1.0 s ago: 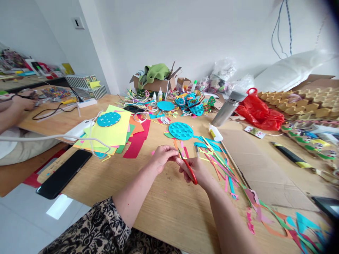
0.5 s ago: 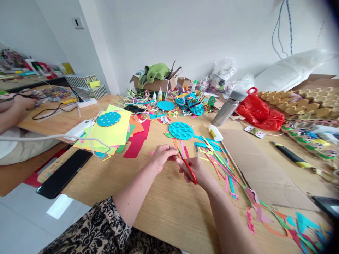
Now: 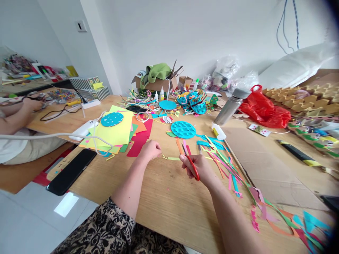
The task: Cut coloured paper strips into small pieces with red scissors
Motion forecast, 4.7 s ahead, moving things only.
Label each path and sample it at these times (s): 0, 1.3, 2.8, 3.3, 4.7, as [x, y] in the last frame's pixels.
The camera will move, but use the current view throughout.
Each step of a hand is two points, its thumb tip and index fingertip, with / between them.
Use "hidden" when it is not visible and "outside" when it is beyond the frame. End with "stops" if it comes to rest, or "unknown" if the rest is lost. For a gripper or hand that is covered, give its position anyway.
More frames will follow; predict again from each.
red scissors: [191, 163] [197, 159] [203, 155] [193, 160] [188, 167]
yellow paper strip: [175, 159] [181, 159] hidden [180, 141] [165, 135]
left hand: [160, 153]/[161, 153] [169, 156]/[170, 158] [178, 154]/[180, 157] [180, 144]/[179, 146] [172, 140]/[169, 141]
right hand: [177, 158]/[184, 170] [185, 149]/[188, 163] [195, 145]/[192, 157] [180, 156]/[183, 156] [174, 159]/[180, 172]

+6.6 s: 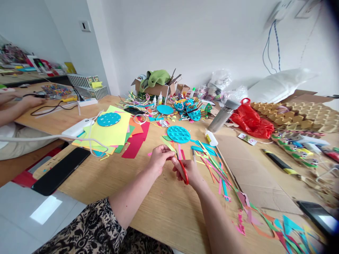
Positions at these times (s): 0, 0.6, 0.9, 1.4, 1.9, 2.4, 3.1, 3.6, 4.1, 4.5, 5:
yellow paper strip: [168, 144] [169, 145] [170, 146] [170, 146] [171, 145] [171, 144] [172, 145] [172, 145] [173, 146] stops

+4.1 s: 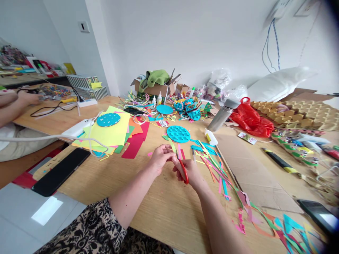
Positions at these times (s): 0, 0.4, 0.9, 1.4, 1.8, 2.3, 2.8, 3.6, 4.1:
yellow paper strip: [173, 145] [174, 146] [175, 147] [175, 147] [176, 148] [178, 150] [178, 150] [179, 151] [181, 151]

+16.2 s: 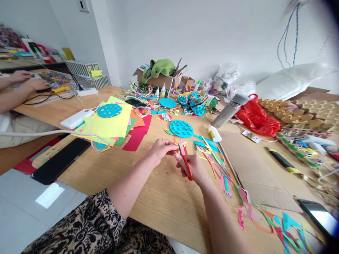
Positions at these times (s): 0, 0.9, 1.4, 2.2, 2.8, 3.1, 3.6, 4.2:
red scissors: [187, 164] [187, 162] [186, 163] [191, 159] [199, 158] [199, 157] [183, 164] [184, 164]
yellow paper strip: hidden hidden [178, 147] [188, 142] [195, 147] [181, 145] [167, 134] [171, 137]
small yellow paper piece: [179, 147] [154, 151] hidden hidden hidden hidden hidden hidden
left hand: [179, 147]/[177, 148] [153, 148]/[153, 150] [176, 152]/[178, 142] [177, 143]/[176, 143] [186, 156]/[184, 155] [183, 151]/[180, 152] [174, 141]/[170, 142] [176, 144]/[174, 144]
right hand: [173, 156]/[178, 169] [174, 155]/[179, 167] [173, 157]/[178, 168] [180, 149]/[177, 151] [188, 148]/[189, 157] [194, 144]/[188, 152] [171, 157]/[176, 170] [172, 155]/[177, 169]

